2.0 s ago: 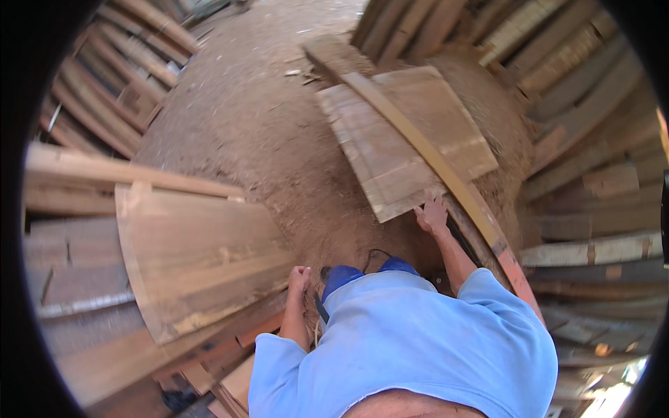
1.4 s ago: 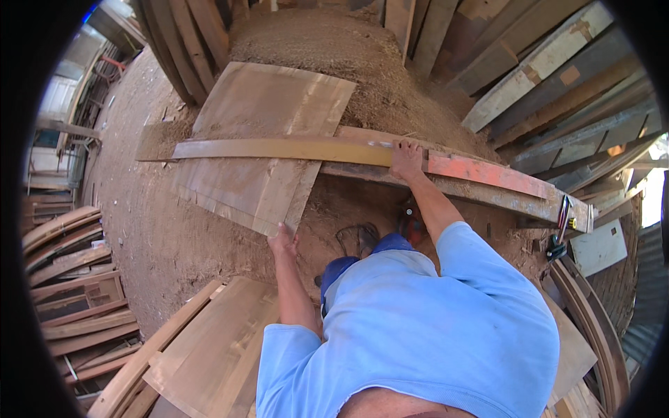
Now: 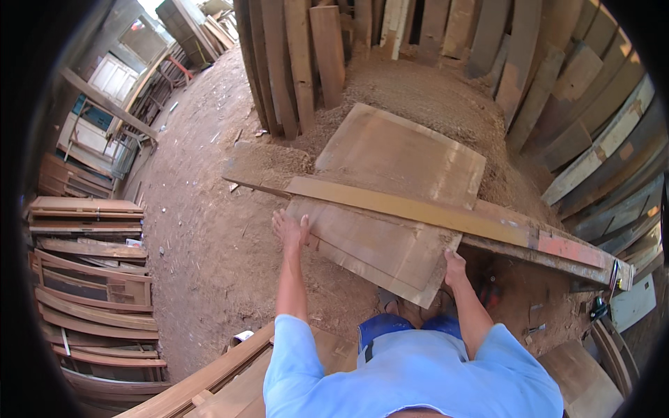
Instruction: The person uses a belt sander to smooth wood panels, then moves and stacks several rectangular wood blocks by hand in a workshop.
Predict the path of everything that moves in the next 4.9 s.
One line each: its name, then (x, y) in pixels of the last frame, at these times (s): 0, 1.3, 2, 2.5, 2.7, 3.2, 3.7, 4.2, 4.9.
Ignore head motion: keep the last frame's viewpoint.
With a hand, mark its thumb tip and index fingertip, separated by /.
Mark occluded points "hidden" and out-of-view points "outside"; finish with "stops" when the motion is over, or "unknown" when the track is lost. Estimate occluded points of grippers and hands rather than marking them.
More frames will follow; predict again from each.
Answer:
square wooden panel: (389, 196) (426, 276) (418, 287) (415, 286) (414, 286) (412, 298) (419, 307) (389, 318) (389, 325)
left hand: (306, 217)/(282, 212) (338, 313)/(325, 311) (327, 307)/(324, 308) (322, 301)/(322, 304) (322, 299)/(322, 304) (312, 301)/(313, 306) (331, 342)/(330, 346) (300, 364)/(309, 361) (296, 367)/(302, 367)
right hand: (446, 248)/(441, 247) (483, 306)/(478, 306) (486, 319)/(479, 319) (485, 307)/(477, 310) (488, 294)/(483, 299) (492, 304)/(484, 310) (500, 309)/(494, 315) (473, 304)/(470, 312) (459, 316)/(463, 322)

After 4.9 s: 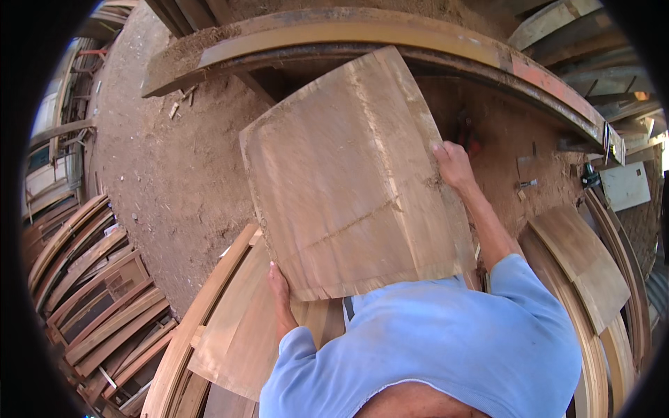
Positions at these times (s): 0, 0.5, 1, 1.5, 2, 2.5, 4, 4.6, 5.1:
square wooden panel: (353, 176) (349, 186) (363, 212) (366, 209) (352, 177) (334, 166) (347, 192) (339, 182) (329, 175)
left hand: (273, 263)/(282, 261) (284, 272)/(293, 272) (277, 267)/(286, 269) (282, 240)/(279, 252) (281, 215)/(278, 230) (267, 201)/(273, 199) (380, 199)/(382, 204) (378, 186)/(378, 187) (402, 151)/(399, 161)
right hand: (434, 145)/(442, 155) (417, 143)/(427, 149) (413, 155)/(423, 161) (423, 165)/(432, 172) (421, 160)/(426, 163) (405, 139)/(414, 133) (344, 48)/(325, 19) (351, 44)/(327, 16) (327, 68)/(300, 55)

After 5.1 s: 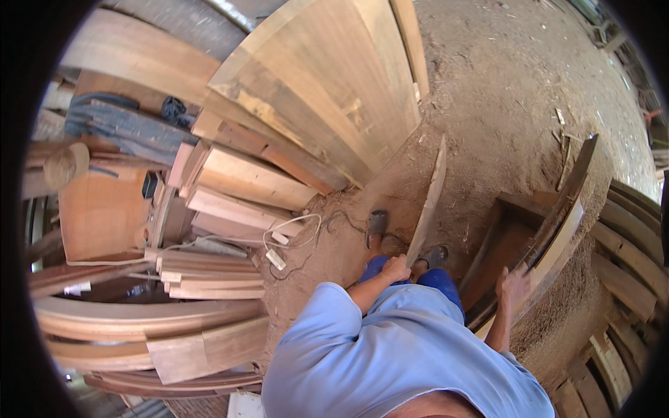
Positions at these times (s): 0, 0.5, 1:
left hand: (408, 269)/(402, 260) (407, 283)/(404, 271) (407, 287)/(401, 271)
right hand: (503, 271)/(525, 263) (425, 225)/(443, 219) (419, 216)/(428, 217)

